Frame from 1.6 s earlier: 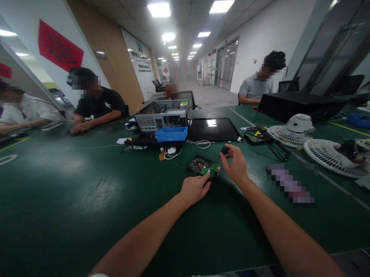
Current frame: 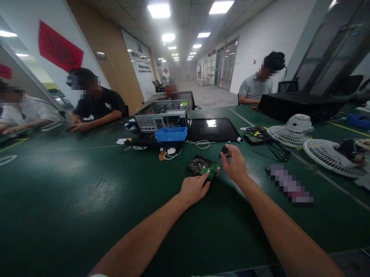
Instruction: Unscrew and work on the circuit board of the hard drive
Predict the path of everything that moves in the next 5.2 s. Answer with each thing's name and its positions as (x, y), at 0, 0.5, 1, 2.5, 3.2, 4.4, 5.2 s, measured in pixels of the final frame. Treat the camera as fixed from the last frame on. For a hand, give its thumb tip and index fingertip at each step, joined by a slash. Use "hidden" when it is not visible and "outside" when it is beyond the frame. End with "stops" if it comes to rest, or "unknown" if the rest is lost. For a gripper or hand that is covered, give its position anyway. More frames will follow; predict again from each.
dark green-handled screwdriver: (224, 151) (223, 151) (224, 151) (224, 152) (223, 152) (226, 161) (225, 162)
left hand: (209, 182)/(209, 172) (209, 182)/(209, 172) (209, 182)/(209, 174) (210, 183)/(207, 171) (208, 182)/(206, 171) (170, 167)/(171, 167) (173, 168)/(173, 169)
right hand: (222, 154)/(225, 145) (221, 154)/(224, 146) (222, 154)/(226, 145) (222, 155)/(226, 145) (221, 155)/(225, 146) (221, 162)/(222, 162) (220, 166)/(220, 166)

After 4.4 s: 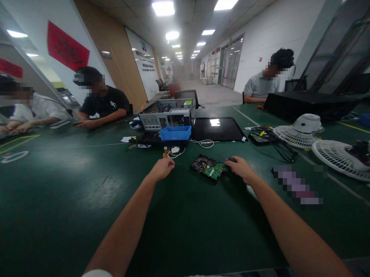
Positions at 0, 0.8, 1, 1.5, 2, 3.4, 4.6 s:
dark green-handled screwdriver: (231, 161) (230, 163) (228, 164) (224, 172) (224, 172) (225, 168) (238, 149)
left hand: (173, 166)/(175, 165) (177, 166)/(177, 168) (179, 166)/(179, 167) (199, 172)/(199, 174) (200, 172)/(200, 173) (210, 181)/(203, 162) (216, 186)/(207, 172)
right hand: (226, 162)/(226, 162) (225, 166)/(224, 166) (223, 167)/(226, 170) (218, 174)/(224, 181) (217, 174)/(224, 180) (219, 171)/(223, 175) (231, 149)/(233, 147)

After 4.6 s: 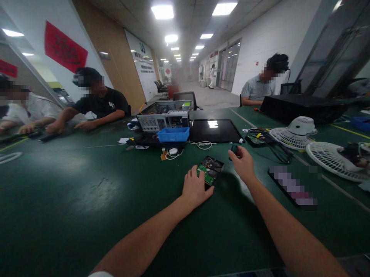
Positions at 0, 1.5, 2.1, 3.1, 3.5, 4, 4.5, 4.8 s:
dark green-handled screwdriver: (235, 150) (219, 153) (216, 153) (214, 152) (214, 153) (215, 153) stops
left hand: (213, 187)/(205, 173) (205, 184)/(203, 166) (203, 184)/(204, 167) (205, 184)/(204, 166) (205, 183)/(205, 166) stops
right hand: (228, 150)/(230, 149) (215, 157)/(222, 141) (215, 157)/(219, 142) (213, 156)/(217, 146) (213, 157)/(217, 146) (213, 157)/(218, 146) stops

